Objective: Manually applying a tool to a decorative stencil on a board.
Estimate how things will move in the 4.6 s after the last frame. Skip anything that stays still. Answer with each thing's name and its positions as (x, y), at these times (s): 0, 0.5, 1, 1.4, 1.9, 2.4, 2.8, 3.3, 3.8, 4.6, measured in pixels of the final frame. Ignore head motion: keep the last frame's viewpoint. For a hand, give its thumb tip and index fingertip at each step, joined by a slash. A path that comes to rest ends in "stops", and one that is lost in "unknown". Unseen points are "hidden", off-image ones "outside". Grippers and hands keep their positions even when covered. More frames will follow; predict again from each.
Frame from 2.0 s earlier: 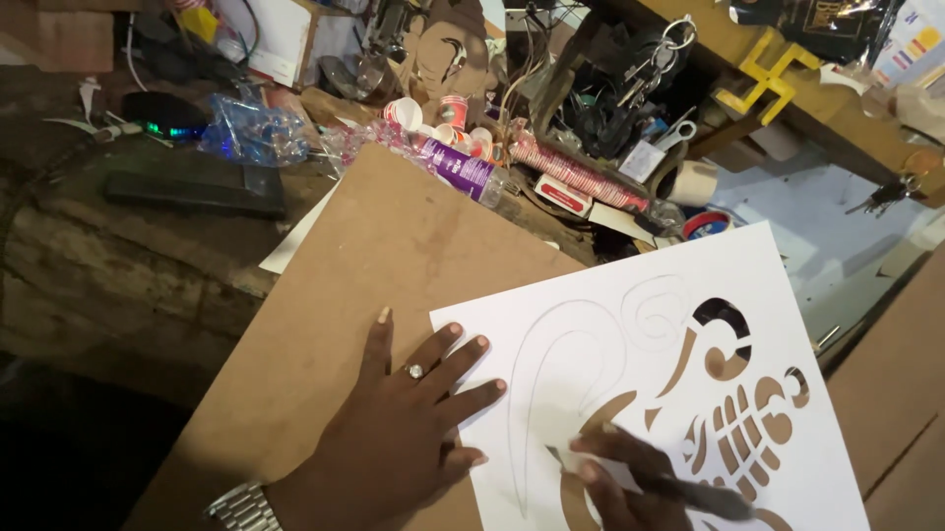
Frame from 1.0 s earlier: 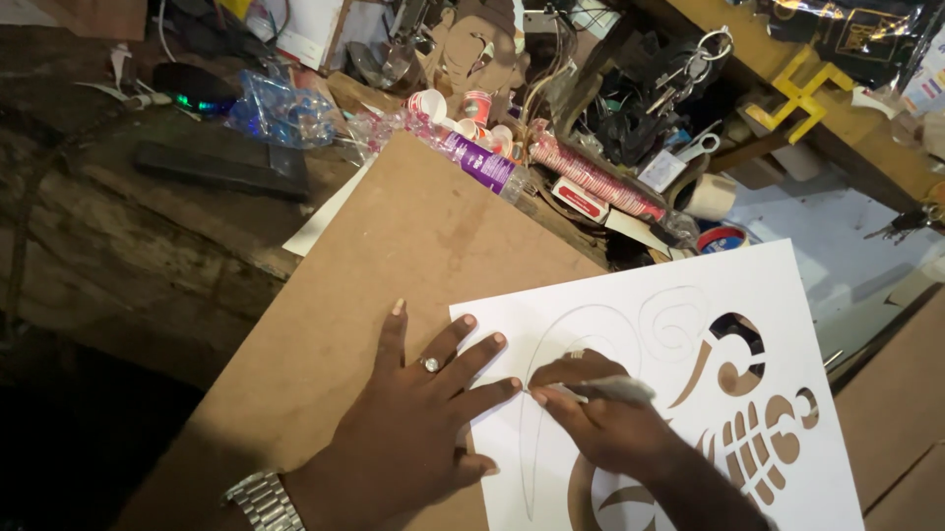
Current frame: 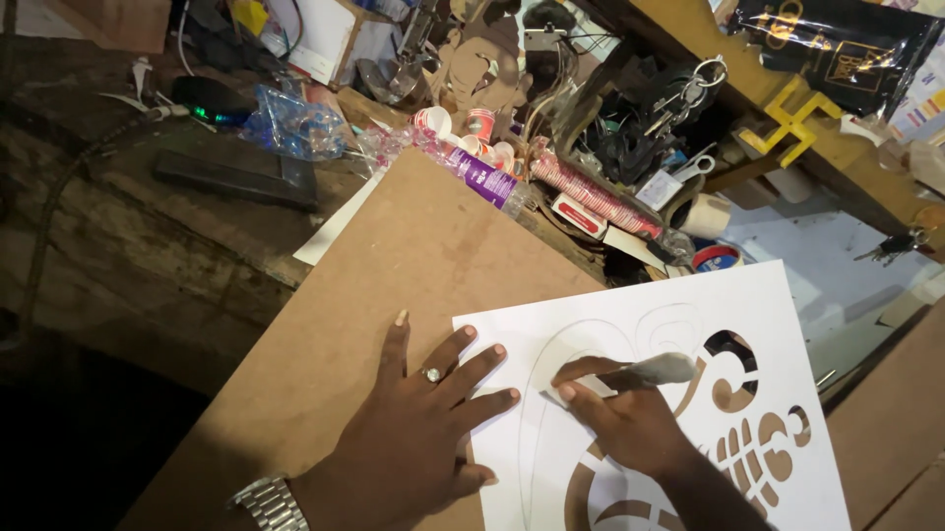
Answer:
metal craft knife with taped grip: (632, 376) (634, 353) (616, 369) (613, 371) (598, 357) (624, 364) (611, 384) (586, 374) (606, 385) (635, 444)
left hand: (487, 487)/(511, 395) (490, 488)/(512, 394) (489, 488)/(510, 396) (492, 485)/(513, 394) (489, 483)/(511, 394) (489, 486)/(511, 395) (490, 485)/(512, 394) (490, 482)/(511, 392) (491, 480)/(512, 391) (511, 479)/(514, 389)
right hand: (563, 389)/(561, 395) (573, 353)/(569, 351) (556, 377)/(552, 375) (553, 381)/(547, 375) (550, 382)/(548, 373) (567, 401)/(569, 396) (549, 397)/(545, 390) (539, 387)/(535, 382) (557, 399)/(554, 397) (574, 411)/(570, 411)

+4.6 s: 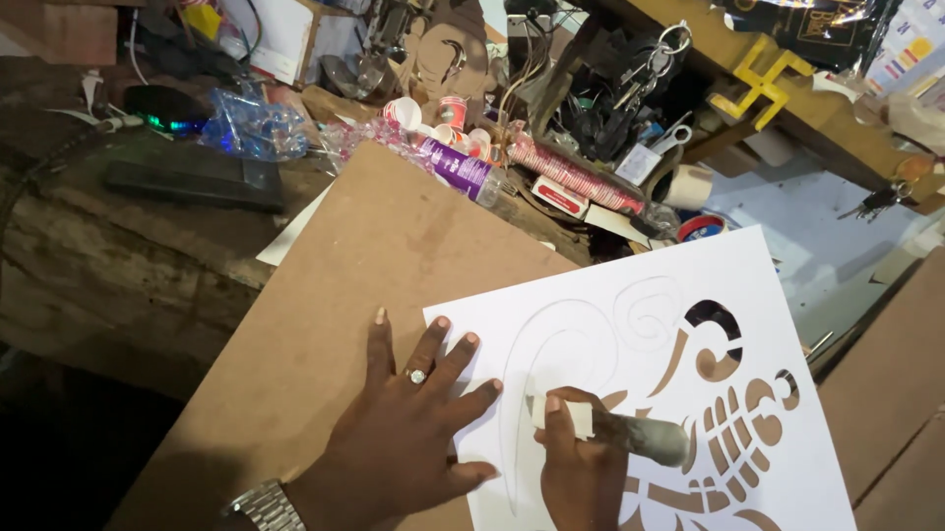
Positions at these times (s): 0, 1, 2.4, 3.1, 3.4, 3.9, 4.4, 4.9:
metal craft knife with taped grip: (613, 429) (598, 409) (596, 474) (594, 496) (594, 504) (589, 398) (583, 397) (579, 390)
left hand: (489, 474)/(489, 385) (484, 499)/(488, 373) (485, 499)/(488, 372) (485, 498)/(489, 370) (484, 500)/(489, 372) (483, 502)/(482, 371) stops
right hand: (552, 402)/(548, 402) (542, 394)/(536, 395) (530, 458)/(535, 462) unknown

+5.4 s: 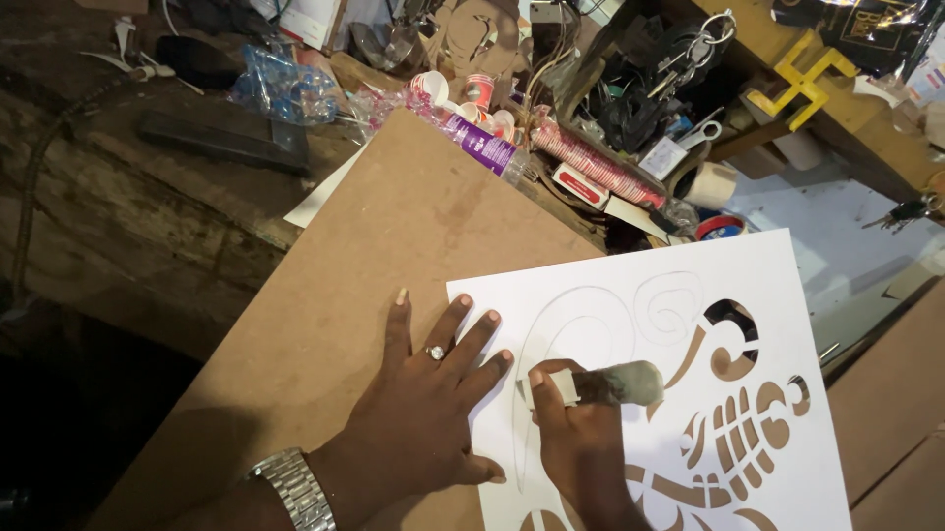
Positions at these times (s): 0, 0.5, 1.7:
metal craft knife with taped grip: (595, 386) (592, 416) (592, 488)
right hand: (533, 380)/(533, 381) (534, 411)/(534, 409) (532, 483)/(540, 477)

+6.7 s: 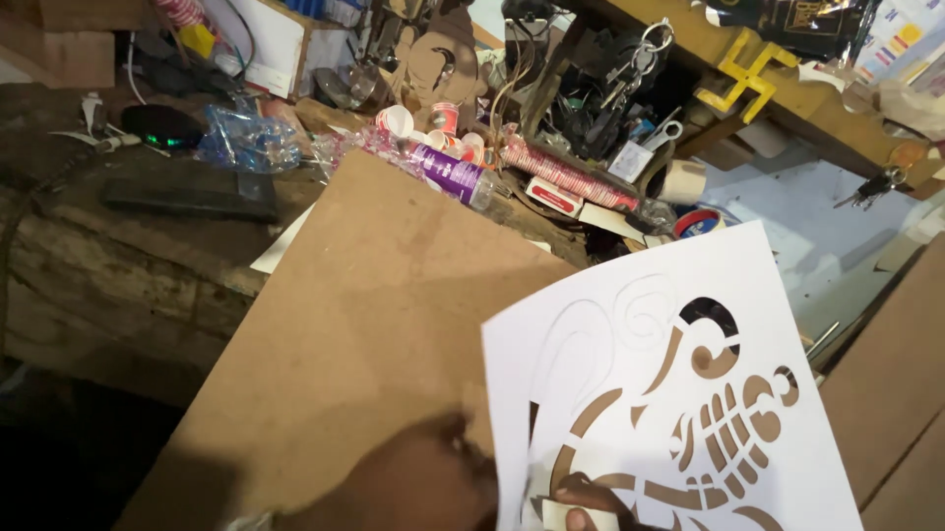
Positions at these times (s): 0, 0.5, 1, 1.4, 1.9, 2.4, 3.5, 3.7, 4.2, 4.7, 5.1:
metal craft knife with taped grip: hidden hidden hidden (632, 474) (602, 413) (599, 399) (591, 410) (615, 411) (606, 400) (598, 404) (600, 410)
white paper stencil sheet: (663, 426) (661, 441) (669, 406) (652, 409) stops
left hand: (482, 522)/(486, 481) (509, 424)/(516, 349) (456, 526)/(468, 487) outside/(479, 440) outside/(484, 441) outside/(486, 440) outside/(481, 433) stops

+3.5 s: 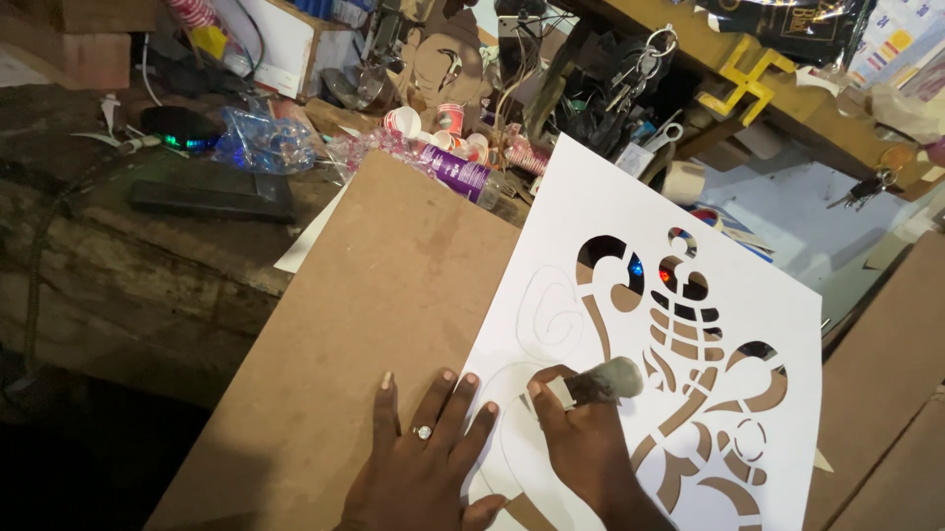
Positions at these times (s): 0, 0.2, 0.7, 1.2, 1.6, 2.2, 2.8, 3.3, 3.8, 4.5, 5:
metal craft knife with taped grip: (586, 386) (609, 387) (600, 377) (593, 381) (594, 387) (625, 387) (591, 417) (592, 414) (584, 404) (578, 408) (583, 415)
white paper stencil sheet: (644, 379) (644, 379) (644, 379) (644, 379) (644, 379) (609, 318) (597, 316) stops
left hand: (496, 504)/(483, 407) (499, 504)/(484, 409) (498, 506)/(482, 410) (496, 506)/(479, 410) (497, 504)/(480, 410) (472, 477)/(480, 431) (471, 485)/(480, 433) (474, 485)/(479, 431) (471, 490)/(475, 430) outside/(475, 426) outside/(476, 424)
right hand: (534, 390)/(536, 392) (549, 381)/(546, 383) (549, 366)/(544, 371) (543, 380)/(544, 382) (542, 390)/(545, 392) (581, 347)/(586, 336) (539, 392)/(530, 396) (539, 391)/(530, 395) (530, 387)/(528, 392) (524, 401)/(524, 404) (532, 417)/(533, 413)

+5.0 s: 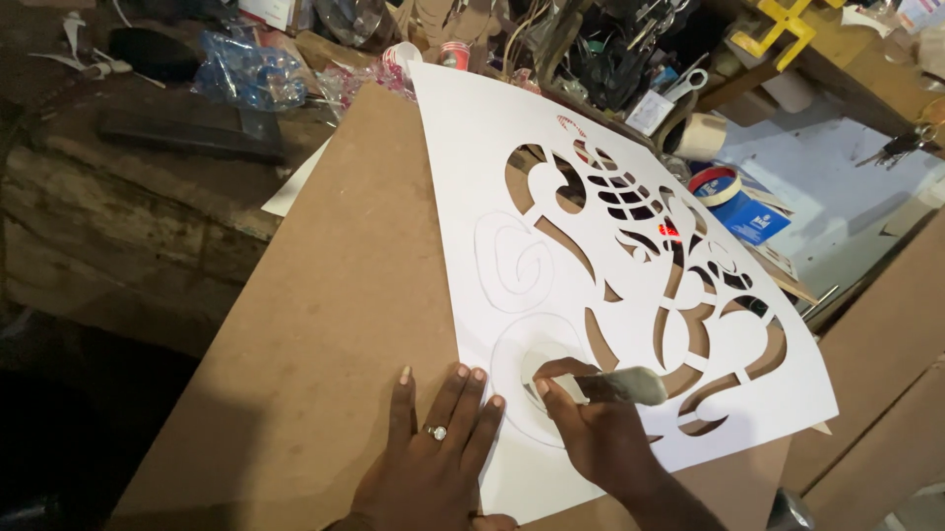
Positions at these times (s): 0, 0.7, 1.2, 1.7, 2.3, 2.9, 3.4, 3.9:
metal craft knife with taped grip: (600, 388) (604, 394) (608, 397) (611, 397) (612, 395) (592, 357) stops
left hand: (517, 517)/(491, 396) (516, 513)/(489, 396) (511, 495)/(487, 396) (513, 512)/(485, 397) (510, 506)/(486, 398) (472, 455)/(475, 393) (471, 455)/(469, 388) (472, 452)/(466, 388)
right hand: (546, 389)/(546, 385) (549, 398)/(544, 388) (562, 408)/(555, 396) (573, 416)/(566, 402) (582, 424)/(579, 415) (532, 338)/(530, 338) stops

